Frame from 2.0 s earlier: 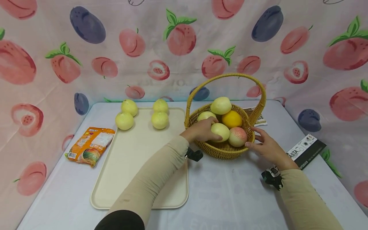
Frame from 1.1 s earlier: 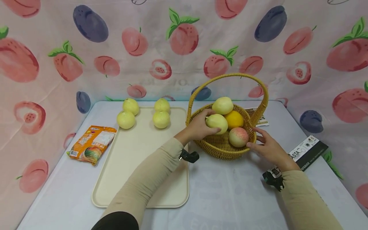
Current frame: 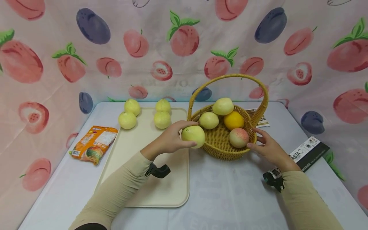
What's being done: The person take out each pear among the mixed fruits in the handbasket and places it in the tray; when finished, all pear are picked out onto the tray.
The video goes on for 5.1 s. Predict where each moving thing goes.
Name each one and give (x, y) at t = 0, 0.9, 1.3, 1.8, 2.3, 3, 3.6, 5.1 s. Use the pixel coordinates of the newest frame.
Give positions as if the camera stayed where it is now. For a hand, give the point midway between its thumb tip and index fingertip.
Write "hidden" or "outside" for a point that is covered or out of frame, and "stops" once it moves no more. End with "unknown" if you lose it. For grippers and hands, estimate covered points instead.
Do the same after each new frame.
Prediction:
pale yellow pear: (193, 137) (154, 140) (141, 138) (134, 138) (128, 137) (122, 134) stops
left hand: (198, 134) (158, 135) (145, 133) (138, 133) (133, 132) (125, 128) (123, 128) (180, 131)

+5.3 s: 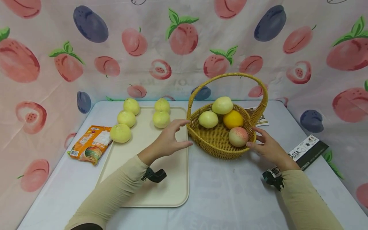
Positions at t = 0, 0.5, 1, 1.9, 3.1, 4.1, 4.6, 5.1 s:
pale yellow pear: (208, 119) (208, 119) (208, 119) (212, 118) (216, 130) (219, 136) stops
left hand: (192, 132) (213, 125) (217, 119) (219, 113) (221, 127) (222, 134) stops

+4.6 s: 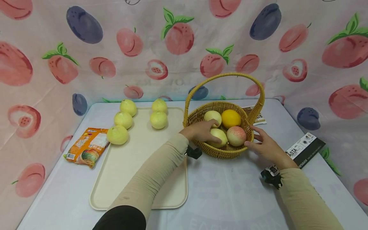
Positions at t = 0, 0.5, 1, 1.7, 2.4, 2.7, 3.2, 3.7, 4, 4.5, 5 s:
pale yellow pear: (217, 137) (217, 138) (216, 135) (216, 126) (214, 123) (213, 124) (208, 129) (195, 133) (187, 134) (173, 134) (161, 134)
left hand: (221, 134) (221, 134) (222, 129) (218, 122) (218, 118) (217, 120) (211, 125) (198, 132) (189, 132) (175, 132) (163, 131)

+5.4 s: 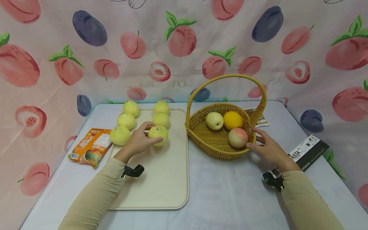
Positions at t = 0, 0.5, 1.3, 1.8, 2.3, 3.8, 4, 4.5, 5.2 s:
left hand: (160, 132) (160, 132) (159, 130) (159, 130) (157, 131) (158, 132) (159, 132) (158, 129) (179, 131)

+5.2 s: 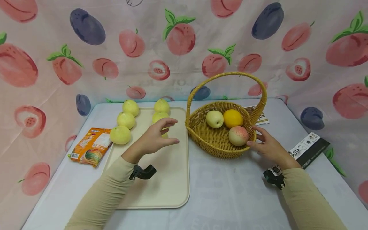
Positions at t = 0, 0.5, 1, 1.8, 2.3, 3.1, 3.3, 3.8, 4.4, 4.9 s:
pale yellow pear: (215, 119) (215, 119) (215, 119) (215, 119) (215, 118) (219, 125) stops
left hand: (179, 130) (193, 134) (198, 135) (217, 122) (222, 114) (222, 118) (222, 118) (223, 121) (222, 125) (224, 124)

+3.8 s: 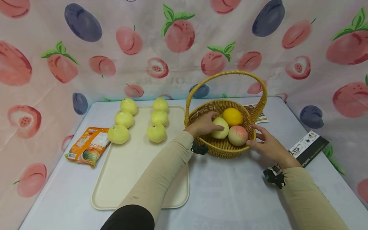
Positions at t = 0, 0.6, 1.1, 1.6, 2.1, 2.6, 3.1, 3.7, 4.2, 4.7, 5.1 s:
pale yellow pear: (219, 128) (219, 129) (220, 126) (220, 123) (213, 127) (194, 134) (184, 140) (162, 192) (155, 175) (160, 176) (153, 175)
left hand: (222, 120) (222, 124) (223, 123) (224, 121) (218, 125) (199, 132) (177, 134) (174, 144) (168, 151) (160, 163) (162, 166)

